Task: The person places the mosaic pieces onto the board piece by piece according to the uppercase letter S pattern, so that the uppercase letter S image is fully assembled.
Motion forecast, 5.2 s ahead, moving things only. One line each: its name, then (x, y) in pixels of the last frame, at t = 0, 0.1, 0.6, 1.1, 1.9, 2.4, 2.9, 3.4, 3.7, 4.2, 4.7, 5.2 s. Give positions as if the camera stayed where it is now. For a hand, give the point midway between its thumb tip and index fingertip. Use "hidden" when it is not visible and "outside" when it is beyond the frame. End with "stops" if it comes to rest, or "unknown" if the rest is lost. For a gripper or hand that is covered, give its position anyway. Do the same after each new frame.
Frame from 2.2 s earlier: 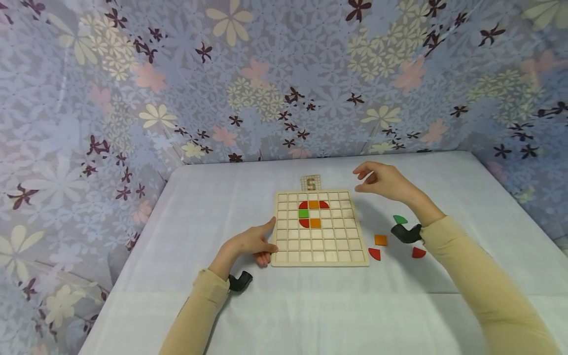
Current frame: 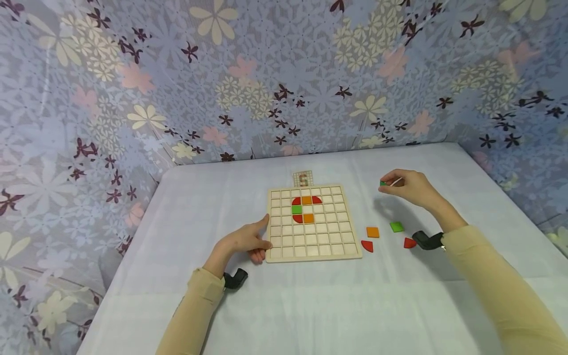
dark green quarter-circle tile: (383, 183) (378, 179) (348, 178) (326, 197) (317, 214) stops
right hand: (384, 186) (380, 182) (351, 182) (329, 200) (321, 217) (321, 218) (321, 218) (323, 197) (335, 178) (379, 165) (401, 177) (410, 191)

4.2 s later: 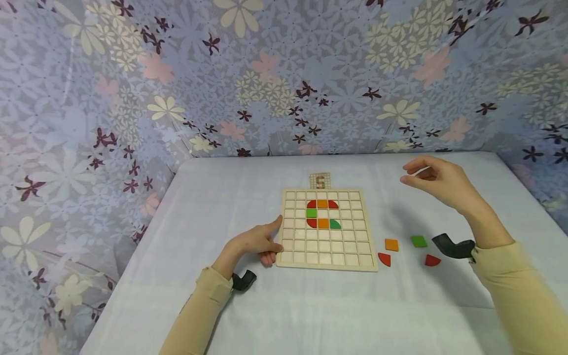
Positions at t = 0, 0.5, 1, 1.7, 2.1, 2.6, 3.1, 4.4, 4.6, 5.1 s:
light green square tile: (419, 242) (419, 242) (419, 242) (419, 242) (419, 242) (419, 242) (417, 241) (410, 203) (399, 199) (368, 203)
right hand: (407, 175) (431, 189) (440, 205) (437, 214) (436, 216) (429, 225) (419, 237) (413, 205) (402, 201) (371, 205)

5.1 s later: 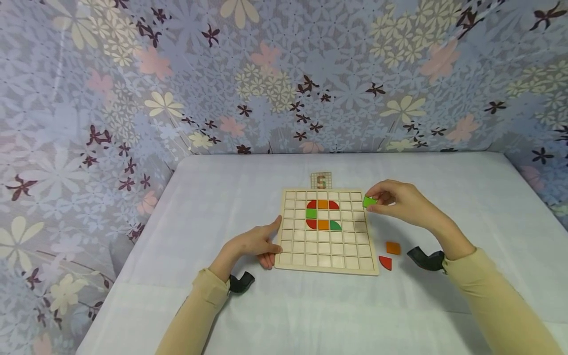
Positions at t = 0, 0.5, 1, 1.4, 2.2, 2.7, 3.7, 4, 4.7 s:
light green square tile: (369, 202) (347, 211) (341, 221) (337, 228) (336, 236) stops
right hand: (373, 204) (352, 213) (344, 222) (342, 229) (339, 236) (339, 237) (411, 215) (439, 232) (442, 264)

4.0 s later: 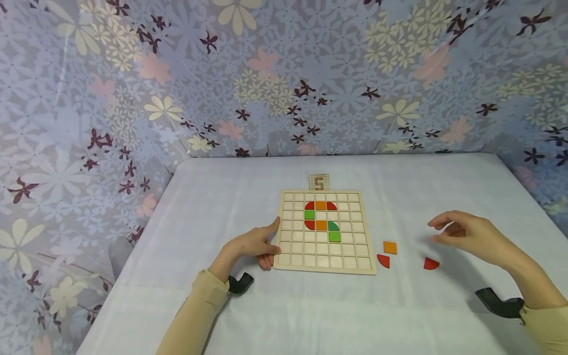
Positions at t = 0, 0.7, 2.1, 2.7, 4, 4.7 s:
red quarter-circle tile: (430, 263) (430, 263) (430, 241) (389, 214) (336, 243) (333, 245)
right hand: (434, 231) (438, 262) (432, 243) (393, 217) (340, 244) (337, 246)

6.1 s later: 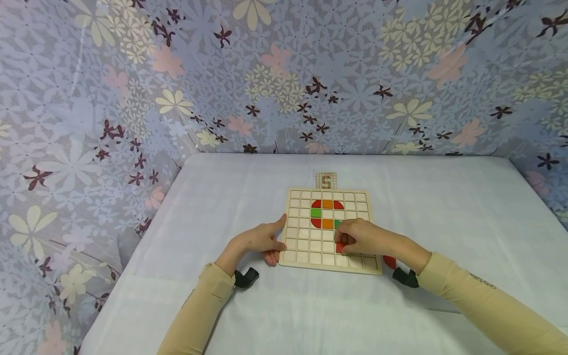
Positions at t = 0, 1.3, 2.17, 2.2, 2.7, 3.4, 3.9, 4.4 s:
orange square tile: (398, 247) (398, 247) (398, 247) (398, 247) (398, 248) (391, 224) (368, 213) (350, 218)
right hand: (345, 248) (403, 215) (407, 245) (406, 246) (403, 250) (395, 225) (372, 215) (355, 219)

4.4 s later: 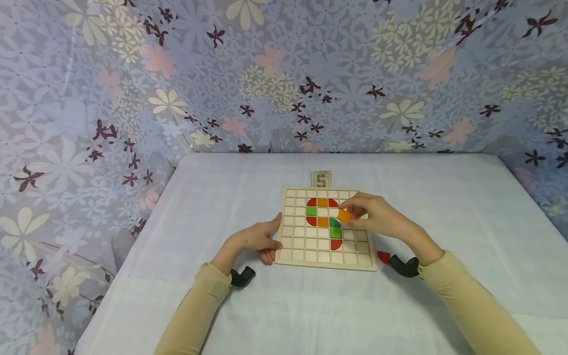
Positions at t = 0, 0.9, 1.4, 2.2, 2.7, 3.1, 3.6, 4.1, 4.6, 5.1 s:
orange square tile: (344, 216) (325, 242) stops
red quarter-circle tile: (383, 256) (383, 256) (383, 256) (383, 256) (383, 256) (383, 256) (383, 256) (385, 256) (384, 256) (384, 215)
right hand: (349, 217) (329, 244) (327, 244) (328, 245) (332, 237) (373, 223) (395, 241) (388, 257) (388, 256) (386, 218)

